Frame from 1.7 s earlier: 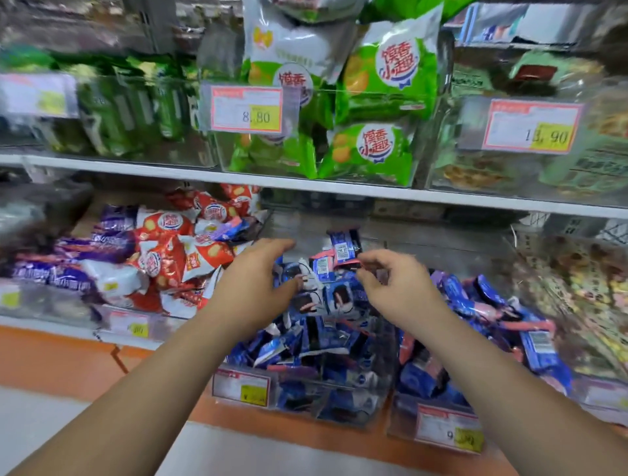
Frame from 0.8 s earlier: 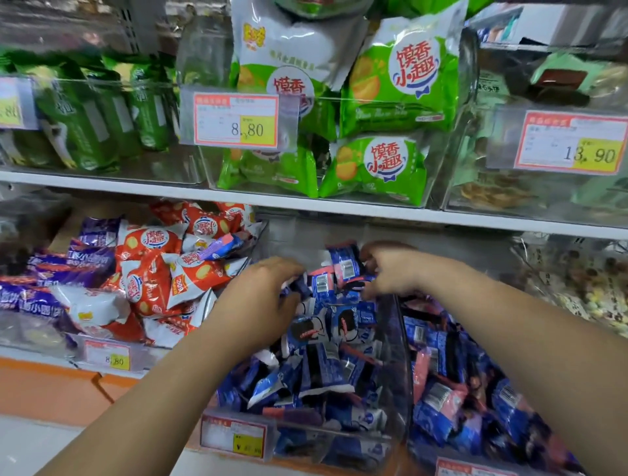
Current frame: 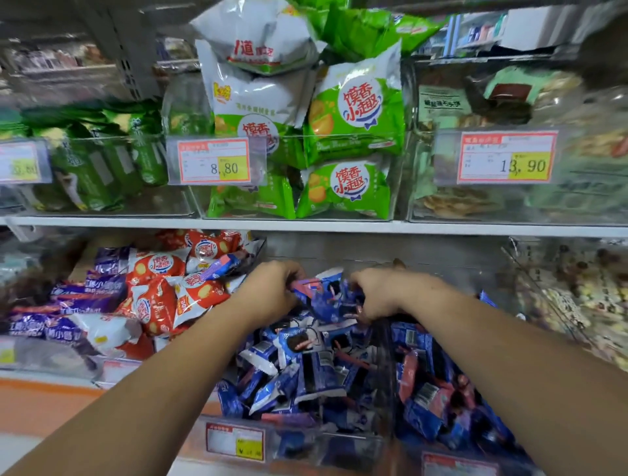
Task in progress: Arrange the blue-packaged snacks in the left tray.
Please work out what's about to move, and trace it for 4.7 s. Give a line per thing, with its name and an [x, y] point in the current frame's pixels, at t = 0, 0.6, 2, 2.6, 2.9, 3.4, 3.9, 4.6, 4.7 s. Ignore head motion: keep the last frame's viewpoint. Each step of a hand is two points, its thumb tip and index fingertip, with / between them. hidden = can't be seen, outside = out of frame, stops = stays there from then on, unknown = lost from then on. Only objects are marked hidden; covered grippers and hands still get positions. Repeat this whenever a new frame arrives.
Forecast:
blue and pink cookie packet: [353, 291] [350, 292] [401, 312] [401, 312] hidden hidden hidden hidden hidden
blue and pink cookie packet: [307, 291] [290, 281] [358, 297] [354, 261] [411, 295] hidden hidden hidden hidden
blue and pink cookie packet: hidden hidden hidden hidden hidden [352, 297] [451, 273] hidden hidden
left hand: [292, 296]/[298, 290] [284, 286]/[286, 278] [333, 278]/[339, 274] [353, 262]/[342, 268] [403, 272]/[387, 272] [359, 313]/[355, 290] [348, 310]/[343, 291] [305, 305]/[292, 293] [302, 307]/[289, 293]
right hand: [360, 321]/[351, 293] [355, 331]/[349, 309] [416, 285]/[415, 279] [412, 284]/[408, 271] [452, 267]/[456, 270] [400, 294]/[386, 285] [442, 278]/[455, 269] [325, 396]/[334, 356] [327, 410]/[328, 359]

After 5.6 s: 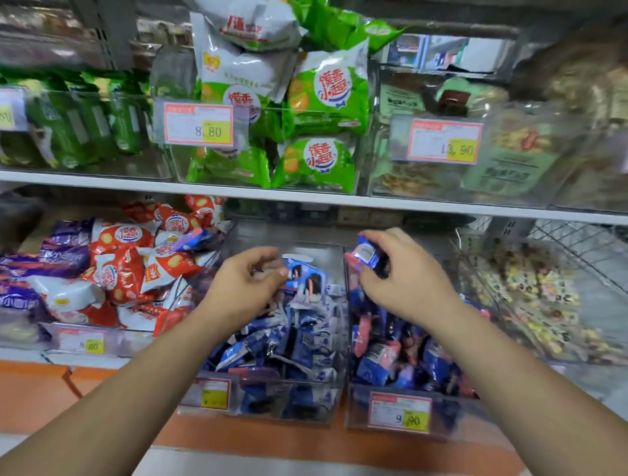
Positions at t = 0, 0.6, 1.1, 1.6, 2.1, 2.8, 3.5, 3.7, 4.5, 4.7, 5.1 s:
blue and pink cookie packet: hidden hidden [282, 290] [280, 288] [281, 268] [346, 256] hidden hidden hidden hidden hidden
left hand: [282, 268]/[276, 250] [255, 326]/[267, 295] [248, 314]/[246, 319] [250, 293]/[267, 287] [276, 286]/[269, 261] [305, 288]/[308, 261] [257, 315]/[252, 277] [243, 313]/[244, 274] [200, 278]/[221, 272] [208, 292]/[222, 277] [200, 289]/[215, 281]
right hand: [361, 269]/[363, 235] [284, 323]/[278, 296] [288, 309]/[285, 283] [282, 297]/[270, 283] [295, 259]/[282, 254] [363, 264]/[354, 234] [324, 278]/[332, 262] [332, 271]/[347, 258] [286, 288]/[291, 280] [245, 304]/[241, 275] [243, 328]/[233, 293]

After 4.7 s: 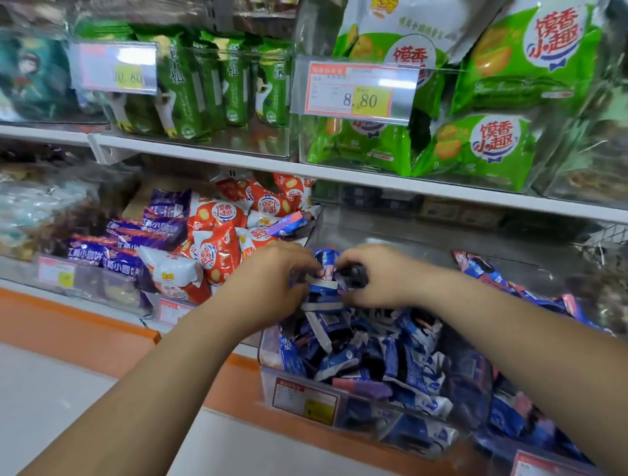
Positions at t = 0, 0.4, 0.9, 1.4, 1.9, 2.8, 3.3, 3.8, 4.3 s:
blue and pink cookie packet: hidden hidden hidden hidden [346, 279] [503, 278] hidden hidden hidden
left hand: [305, 286]/[320, 271] [297, 281]/[313, 274] [301, 278]/[317, 268] [307, 306]/[330, 305] [334, 271]/[340, 276] [385, 295]/[397, 297] [305, 267]/[320, 263] [302, 311]/[313, 301] [303, 279]/[315, 256]
right hand: [341, 304]/[335, 269] [337, 330]/[325, 288] [351, 300]/[338, 283] [376, 299]/[370, 309] [361, 309]/[356, 261] [506, 284]/[517, 252] [344, 370]/[330, 321] [376, 290]/[364, 268] [309, 295]/[314, 256]

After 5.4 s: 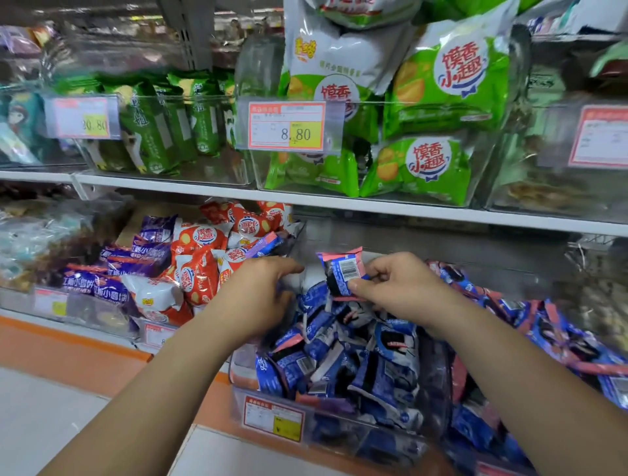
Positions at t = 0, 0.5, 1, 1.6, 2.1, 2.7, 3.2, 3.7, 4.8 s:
blue and pink cookie packet: [343, 272] [360, 283] [399, 279] [553, 291] hidden hidden hidden hidden hidden
blue and pink cookie packet: hidden hidden [322, 269] [462, 287] hidden hidden hidden hidden hidden
blue and pink cookie packet: [269, 376] [269, 376] [269, 376] [269, 376] [269, 376] [269, 376] [269, 376] [269, 376] [294, 362]
left hand: [287, 288]/[302, 262] [292, 318]/[293, 317] [303, 259]/[312, 253] [462, 299]/[442, 289] [382, 298]/[385, 285] [271, 308]/[288, 296] [283, 312]/[290, 306] [291, 299]/[307, 288] [289, 338]/[300, 341]
right hand: [347, 283]/[356, 289] [360, 285]/[372, 279] [393, 291]/[389, 269] [539, 305]/[547, 259] [450, 304]/[444, 280] [321, 315]/[310, 301] [328, 311]/[334, 267] [362, 258]/[373, 248] [325, 352]/[318, 341]

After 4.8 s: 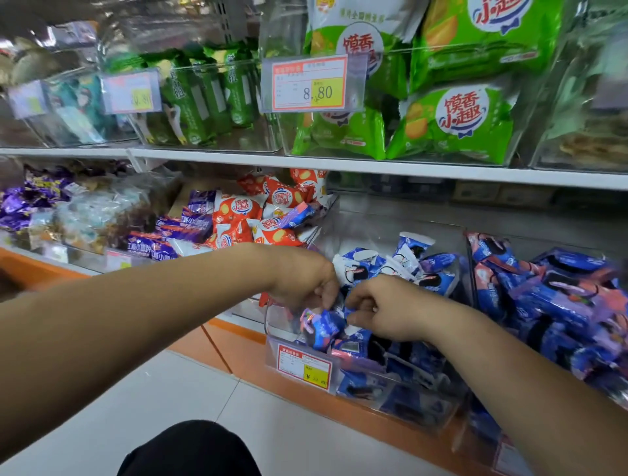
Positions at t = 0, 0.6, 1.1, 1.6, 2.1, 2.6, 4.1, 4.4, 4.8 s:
blue and pink cookie packet: [321, 326] [354, 264] [478, 223] [600, 312] hidden hidden hidden hidden hidden
blue and pink cookie packet: hidden [335, 295] [427, 274] [551, 289] hidden hidden hidden hidden hidden
blue and pink cookie packet: [355, 359] [355, 359] [355, 359] [355, 359] [355, 359] [341, 350] [374, 262] [475, 271] hidden
left hand: [316, 304]/[327, 307] [343, 247]/[343, 251] [431, 262]/[432, 237] [552, 264]/[534, 244] [328, 302]/[335, 301] [305, 305]/[330, 305] [376, 258]/[364, 259] [445, 267]/[437, 273] [400, 361]/[413, 307]
right hand: [350, 318]/[344, 308] [349, 270]/[351, 261] [471, 230]/[494, 220] outside [386, 318]/[384, 303] [346, 361]/[343, 339] [387, 237]/[389, 246] [471, 244]/[485, 266] [537, 271]/[550, 246]

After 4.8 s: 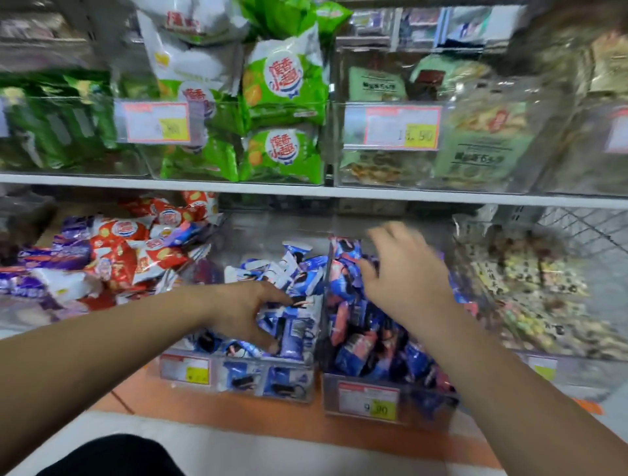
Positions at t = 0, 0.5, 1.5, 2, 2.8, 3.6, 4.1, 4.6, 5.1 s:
pair of blue and white cookie packets: [265, 381] [265, 381] [264, 383] [248, 334] [248, 322] hidden hidden hidden hidden
left hand: [275, 349]/[290, 303] [235, 329]/[237, 305] [285, 369]/[272, 349] [267, 314]/[271, 310] [243, 331]/[269, 309] [294, 304]/[310, 257] [265, 311]/[294, 287] [245, 264]/[258, 275] [294, 288]/[311, 267]
right hand: [358, 259]/[367, 241] [293, 314]/[294, 303] [283, 292]/[285, 294] [288, 292]/[288, 294] [291, 287]/[289, 263] [309, 265]/[295, 263] [304, 262]/[291, 258] [315, 256]/[293, 256] [325, 248]/[316, 252]

